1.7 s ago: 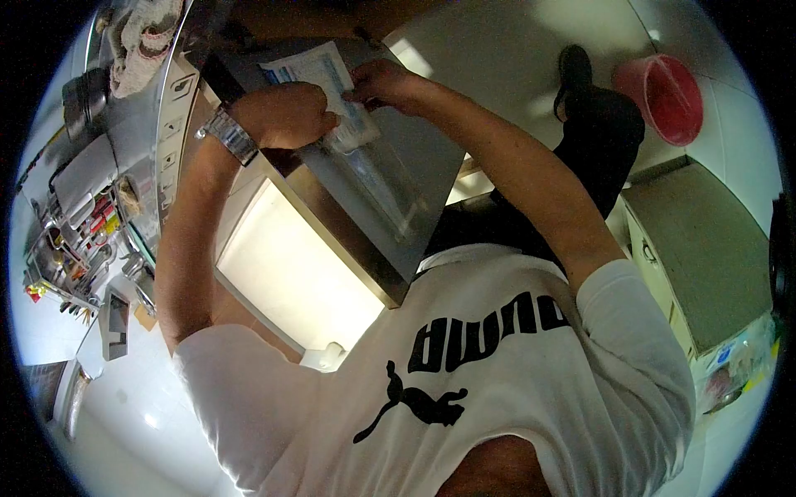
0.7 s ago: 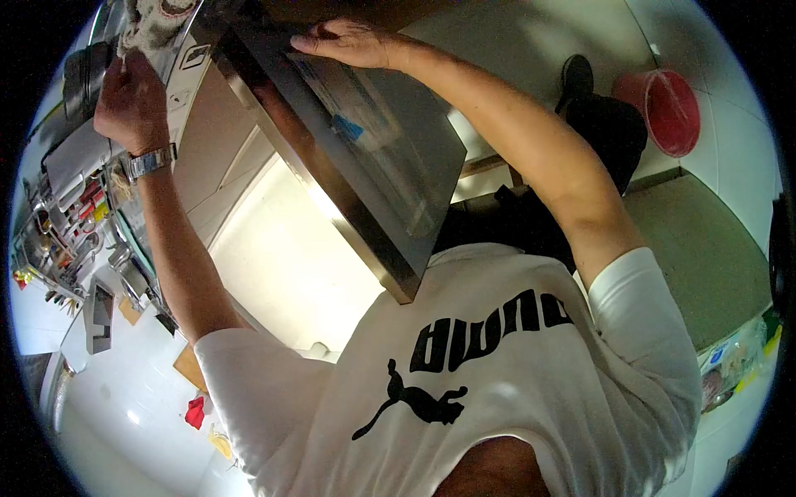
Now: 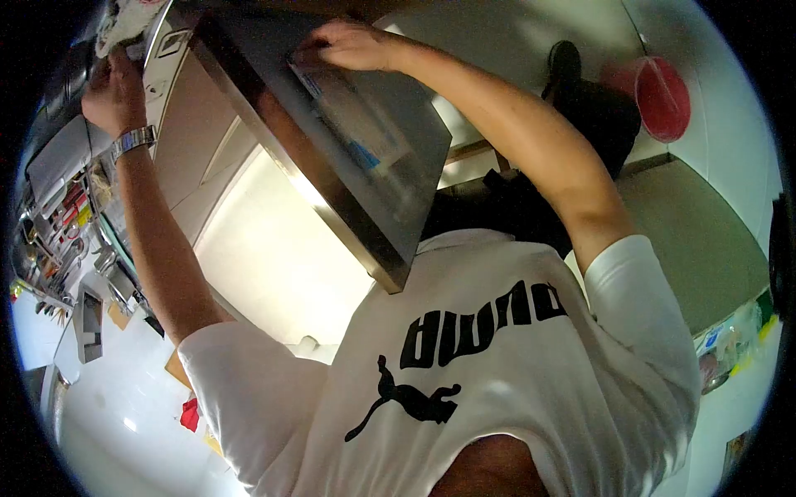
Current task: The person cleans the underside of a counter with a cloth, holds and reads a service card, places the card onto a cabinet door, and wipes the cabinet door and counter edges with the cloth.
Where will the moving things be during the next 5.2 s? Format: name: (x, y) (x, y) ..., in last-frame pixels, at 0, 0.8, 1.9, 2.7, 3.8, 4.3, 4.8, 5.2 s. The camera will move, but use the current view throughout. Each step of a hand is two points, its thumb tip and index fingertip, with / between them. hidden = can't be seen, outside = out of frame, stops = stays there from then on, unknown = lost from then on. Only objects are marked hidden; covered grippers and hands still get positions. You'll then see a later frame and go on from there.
white and blue service card: (352, 118) (366, 149) (369, 151) (367, 152) (347, 150) (341, 142) (344, 141) (347, 142)
right hand: (302, 57)/(298, 51) (327, 87)/(321, 85) (335, 92)/(330, 83) (395, 181)/(377, 127) (339, 150)/(322, 111) (334, 157)/(320, 109) (352, 185)/(343, 131) (359, 200)/(349, 144)

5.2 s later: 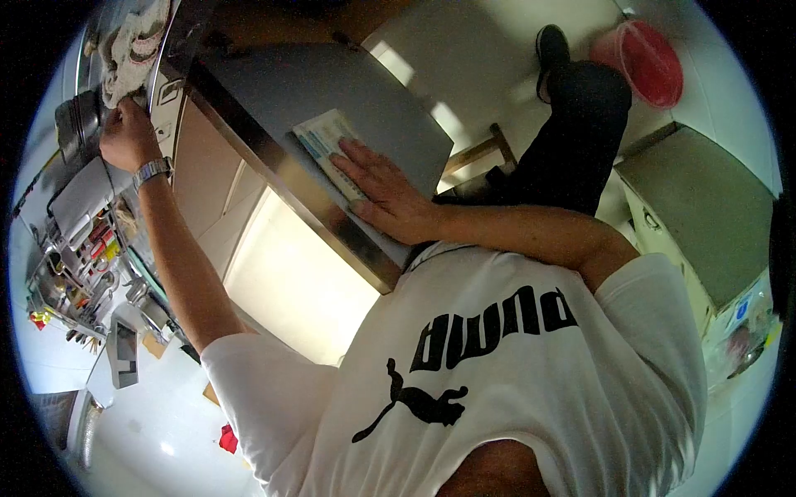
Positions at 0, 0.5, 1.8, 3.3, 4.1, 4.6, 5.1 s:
white and blue service card: (333, 157) (349, 161) (437, 20) stops
white cleaning cloth with red print: (134, 47) (134, 47) (144, 88) (192, 117) (275, 143) (437, 215) (441, 214)
brown cabinet door with metal trim: (330, 143) (330, 143) (330, 143) (330, 143) (330, 143) (354, 161) (357, 130)
left hand: (124, 99)/(125, 108) (125, 99)/(125, 108) (124, 102)/(128, 108) (294, 228)/(324, 207) (346, 207)/(341, 201) (294, 162)/(271, 143) (313, 130)/(297, 109)
right hand: (354, 208)/(339, 159) (370, 162)/(360, 124) (192, 100)/(181, 93) (208, 142)/(197, 128) (325, 168)/(297, 157) (480, 245)/(440, 205) (450, 222)/(432, 207)

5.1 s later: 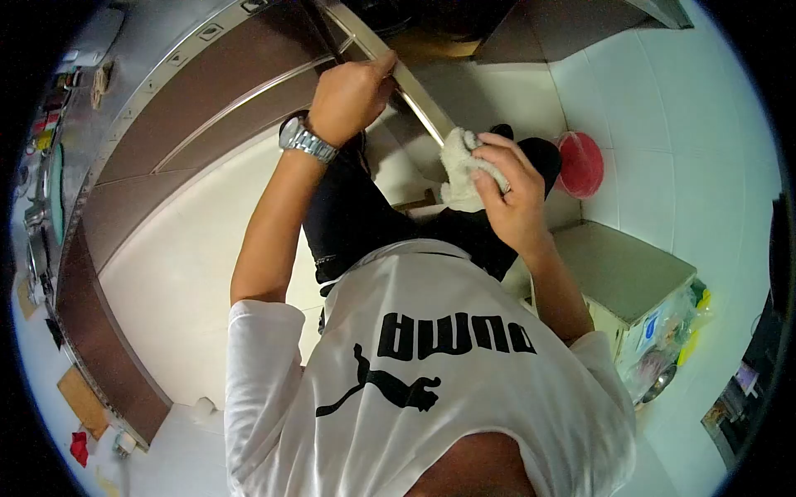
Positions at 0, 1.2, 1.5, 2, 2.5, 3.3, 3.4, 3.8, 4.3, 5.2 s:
white cleaning cloth with red print: (465, 171) (496, 132) (500, 131) (480, 134) (455, 140) (471, 128) (489, 118) (510, 104) (541, 100) (553, 82)
brown cabinet door with metal trim: (404, 106) (460, 82) (437, 79) (396, 95) (329, 129) (368, 95) (400, 70) (434, 57) (444, 49) (427, 48)
left hand: (391, 82)/(393, 61) (470, 63)/(462, 38) (484, 29)/outside outside outside outside outside outside outside outside
right hand: (477, 174)/(477, 154) (513, 134)/(514, 125) (506, 138)/(504, 127) (487, 140)/(481, 133) (466, 140)/(456, 139) (476, 127)/(473, 124) (498, 113)/(495, 112) (535, 96)/(525, 92) (564, 87)/(558, 78) (572, 73)/(581, 55)

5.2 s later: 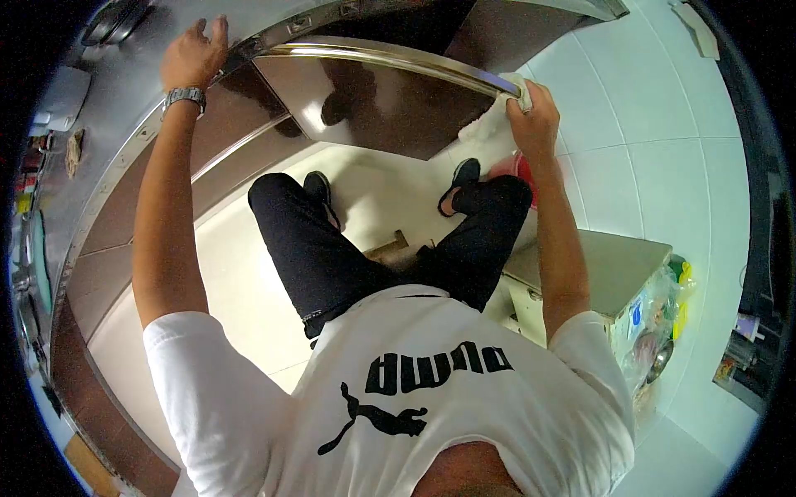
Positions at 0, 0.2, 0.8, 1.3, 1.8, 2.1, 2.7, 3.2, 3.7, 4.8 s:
white cleaning cloth with red print: (500, 112) (499, 116) (479, 106) (478, 96) (475, 91) (473, 89) (483, 97) (492, 89) (472, 72) (450, 77)
brown cabinet door with metal trim: (379, 99) (379, 97) (372, 97) (375, 92) (377, 85) (373, 86) (398, 92) (412, 89) (412, 90) (403, 84)
left hand: (223, 19)/(204, 25) (223, 19)/(203, 24) (221, 18)/(203, 30) (216, 26)/(202, 40) (220, 26)/(207, 36) (223, 27)/(198, 24) (361, 50)/(373, 25) (364, 42)/(357, 32) (366, 43)/(353, 35) (360, 39)/(354, 34)
right hand: (517, 99)/(523, 80) (523, 103)/(527, 84) (505, 89)/(502, 74) (501, 73)/(509, 63) (504, 65)/(507, 58) (498, 65)/(502, 59) (509, 76)/(512, 71) (494, 82)/(515, 72) (447, 88)/(455, 59) (402, 83)/(400, 53)

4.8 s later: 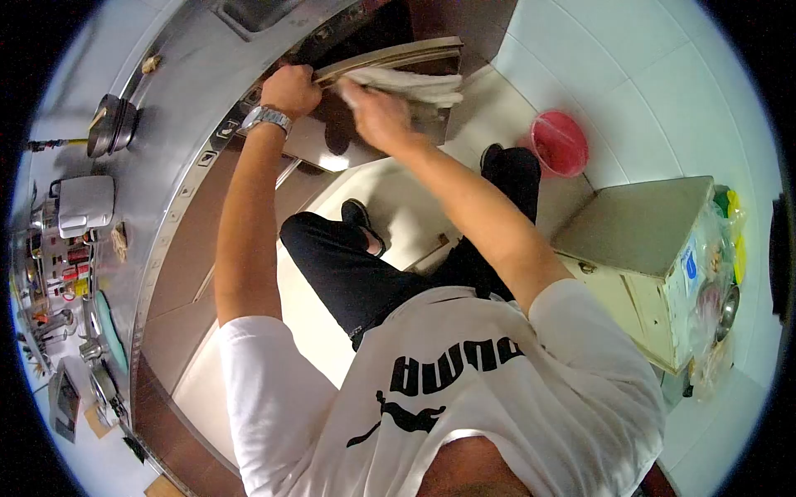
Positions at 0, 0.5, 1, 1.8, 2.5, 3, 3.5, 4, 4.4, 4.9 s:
white cleaning cloth with red print: (400, 83) (426, 96) (327, 94) (441, 68) (443, 93) (411, 44) (385, 49) (341, 67) (373, 66) (386, 52)
brown cabinet door with metal trim: (367, 106) (366, 108) (375, 102) (372, 106) (342, 95) (345, 83) (334, 88) (333, 97) stops
left hand: (310, 84)/(306, 81) (308, 82)/(305, 80) (305, 85)/(304, 82) (307, 81)/(305, 80) (225, 74)/(213, 77) (229, 75)/(218, 76) (228, 74)/(219, 79) (229, 72)/(219, 80) (227, 74)/(219, 85) (229, 73)/(219, 78)
right hand: (360, 108)/(347, 82) (448, 80)/(443, 51) (330, 120)/(328, 118) (423, 85)/(424, 55) (466, 65)/(459, 60) (419, 17)/(419, 19) (398, 6)/(404, 10) (347, 35)/(343, 31) (386, 13)/(386, 15) (407, 3)/outside

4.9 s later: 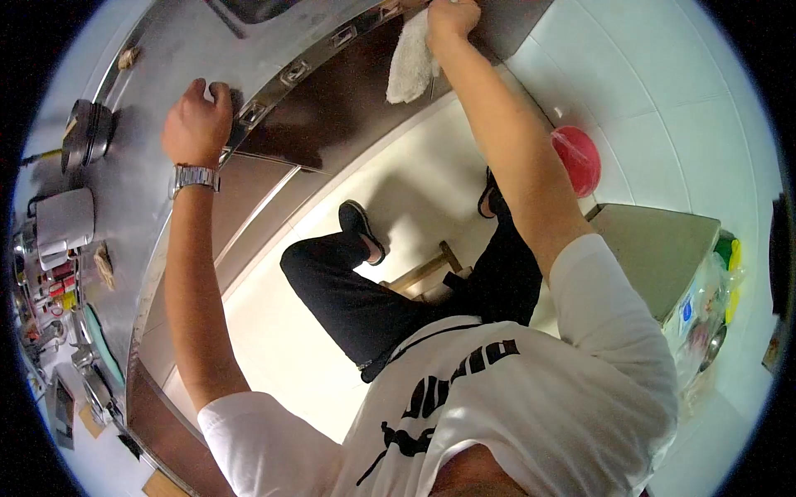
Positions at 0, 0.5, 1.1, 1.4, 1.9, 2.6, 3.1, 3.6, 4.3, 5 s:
white cleaning cloth with red print: (412, 57) (407, 50) (361, 91) (341, 78) (271, 146) (321, 115) (286, 137) (429, 20) (248, 178) (319, 127)
right hand: (446, 2)/outside (425, 5)/outside (385, 30)/(384, 21) (348, 48)/(348, 42) (313, 89)/(312, 93) (336, 61)/(333, 52) (297, 97)/(293, 91) (438, 3)/outside (229, 135)/(231, 137) (341, 65)/(340, 71)

